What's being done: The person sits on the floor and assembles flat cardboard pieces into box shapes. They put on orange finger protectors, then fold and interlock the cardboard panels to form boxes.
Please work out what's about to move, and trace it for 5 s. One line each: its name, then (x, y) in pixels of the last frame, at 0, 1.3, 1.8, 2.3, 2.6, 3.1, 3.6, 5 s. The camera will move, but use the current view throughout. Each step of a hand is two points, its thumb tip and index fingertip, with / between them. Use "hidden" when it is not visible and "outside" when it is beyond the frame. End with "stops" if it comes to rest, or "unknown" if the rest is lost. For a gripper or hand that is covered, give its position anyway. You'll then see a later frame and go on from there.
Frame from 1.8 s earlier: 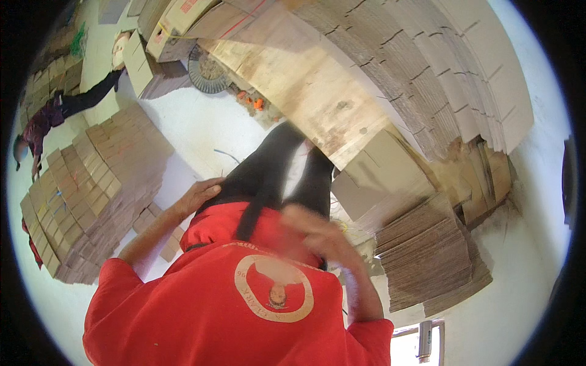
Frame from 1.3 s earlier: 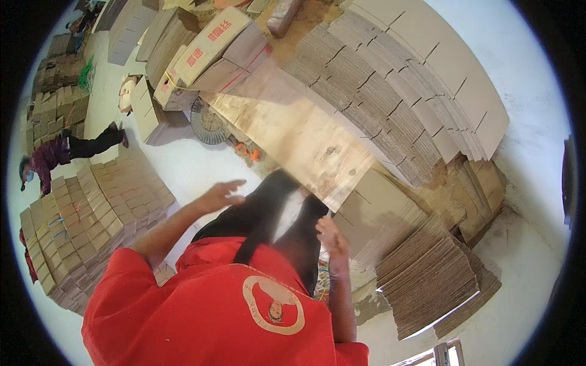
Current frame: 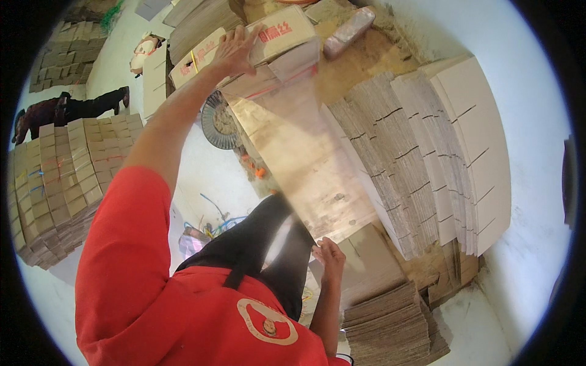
small wooden chair with checkered cloth: (192, 242) (192, 242) (192, 242) (192, 242) (192, 242) (194, 237) (196, 238) (277, 251)
left hand: (251, 70)/(260, 24) (252, 97)/(254, 67) (249, 250)/(264, 240) (242, 232)/(260, 227) (248, 228)/(265, 224) (251, 227)/(264, 227) (257, 226)/(269, 230) (270, 235)/(279, 225)
right hand: (321, 246)/(323, 240) (298, 267)/(301, 265) (272, 273)/(277, 268) (228, 247)/(230, 245) (205, 235)/(207, 234) (206, 261)/(209, 260) (207, 244)/(211, 243) (322, 266)/(321, 263)

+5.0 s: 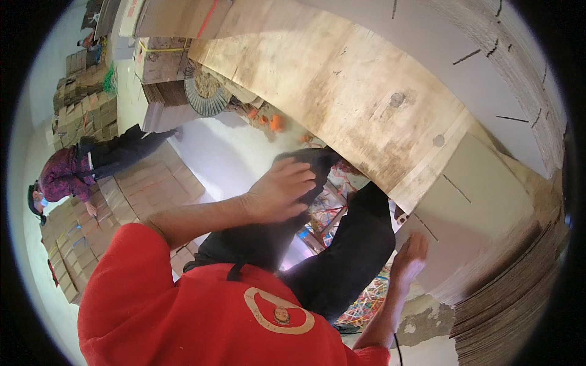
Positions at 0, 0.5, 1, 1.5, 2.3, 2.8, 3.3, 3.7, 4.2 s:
left hand: (303, 206)/(313, 184) (308, 206)/(319, 188) (310, 196)/(318, 181) (231, 215)/(226, 194) (230, 250)/(242, 239) (241, 250)/(248, 239) (227, 221)/(238, 210) (267, 272)/(272, 259) (291, 244)/(290, 240)
right hand: (411, 239)/(409, 234) (428, 222)/(441, 209) outside (306, 360)/(308, 356) (323, 282)/(324, 276) (322, 280)/(322, 273) (323, 277)/(322, 270) (355, 271)/(355, 265) (367, 238)/(370, 235)

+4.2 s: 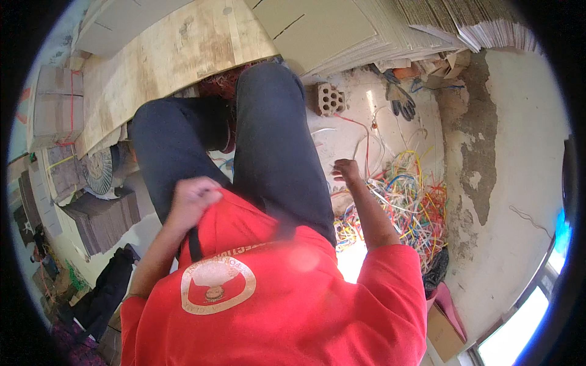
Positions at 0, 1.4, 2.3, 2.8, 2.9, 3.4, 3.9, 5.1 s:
crumpled orange finger protector: (374, 125) hidden hidden (187, 173) (178, 166) (127, 146) (128, 112) (116, 190)
left hand: (217, 197)/(216, 196) (175, 139)/(172, 118) (188, 128)/(183, 121) (192, 125)/(188, 116) (186, 126)/(182, 115) (127, 153)/(134, 150) (122, 122)/(131, 111) (124, 193)/(125, 188)
right hand: (334, 166)/(334, 162) (368, 136)/(374, 132) (194, 135)/(191, 127) (187, 165)/(183, 161) (178, 161)/(174, 157) (125, 139)/(123, 138) (132, 107)/(129, 107) (123, 186)/(122, 184)

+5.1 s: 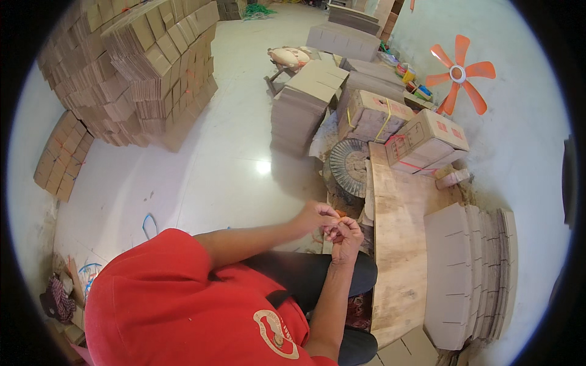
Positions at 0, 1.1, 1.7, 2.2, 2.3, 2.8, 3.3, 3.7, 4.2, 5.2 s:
crumpled orange finger protector: (341, 215) hidden (349, 223) (353, 219) (355, 234) (352, 235) (353, 235) (358, 235) (364, 241) (352, 236)
left hand: (334, 222)/(335, 221) (339, 224)/(339, 224) (345, 221)/(345, 221) (350, 216)/(350, 215) (351, 227)/(351, 227) (355, 229)/(353, 229) (354, 229)/(352, 227) (358, 225)/(356, 226) (362, 239)/(359, 238) (353, 228)/(350, 229)
right hand: (339, 221)/(340, 219) (341, 224)/(344, 216) (353, 227)/(359, 216) (361, 233)/(369, 221) (354, 229)/(363, 217) (354, 237)/(357, 236) (357, 238)/(359, 236) (363, 242)/(366, 238) (371, 244)/(374, 241) (358, 238)/(361, 234)

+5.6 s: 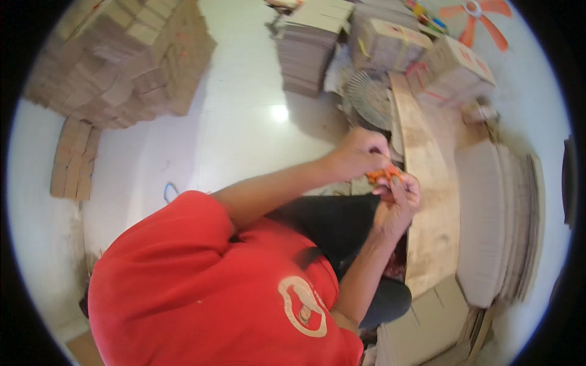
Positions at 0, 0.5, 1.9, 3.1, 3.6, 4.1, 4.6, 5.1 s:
crumpled orange finger protector: (391, 173) (395, 178) (403, 197) hidden hidden hidden hidden hidden
orange finger protector: hidden hidden hidden (387, 169) (406, 185) (416, 190) stops
left hand: (383, 161)/(381, 159) (395, 163)/(391, 165) (400, 189)/(401, 187) (382, 168)/(382, 166) (401, 181)/(402, 182) (412, 179)/(411, 174) (405, 193)/(403, 192) (407, 191)/(406, 190)
right hand: (394, 175)/(398, 172) (403, 190)/(406, 179) (412, 197)/(411, 198) (404, 172)/(394, 175) (414, 187)/(411, 187) (419, 193)/(419, 195) (412, 192)/(412, 195) (414, 193)/(415, 192)

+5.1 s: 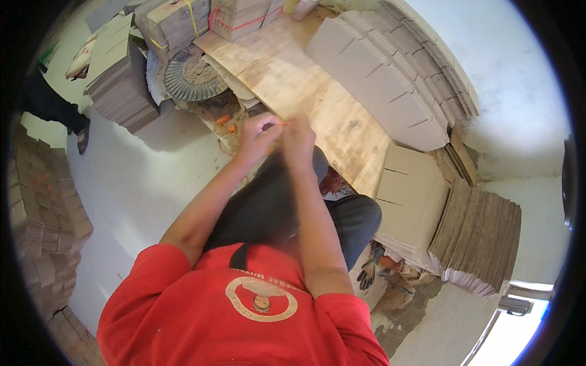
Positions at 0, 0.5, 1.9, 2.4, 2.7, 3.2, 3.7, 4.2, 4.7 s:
orange finger protector: (285, 123) (286, 120) (279, 143) (308, 131) (306, 131) (307, 138) (314, 133) (320, 134) (292, 131)
orange finger protector: hidden (242, 133) (242, 133) (242, 133) (242, 133) (242, 133) (242, 133) (247, 135) (253, 120)
left hand: (280, 128)/(279, 128) (288, 148)/(287, 146) (288, 149)/(291, 152) (295, 147)/(298, 139) (292, 144)/(290, 144) (302, 165)/(295, 159) (290, 157)/(291, 157) (246, 137)/(249, 132) (250, 125)/(248, 122)
right hand: (289, 123)/(289, 121) (284, 124)/(283, 115) (271, 134)/(311, 91) (308, 119)/(333, 103) (304, 121)/(327, 106) (306, 125)/(302, 109) (312, 127)/(314, 116) (319, 124)/(311, 116) (289, 123)/(291, 115)

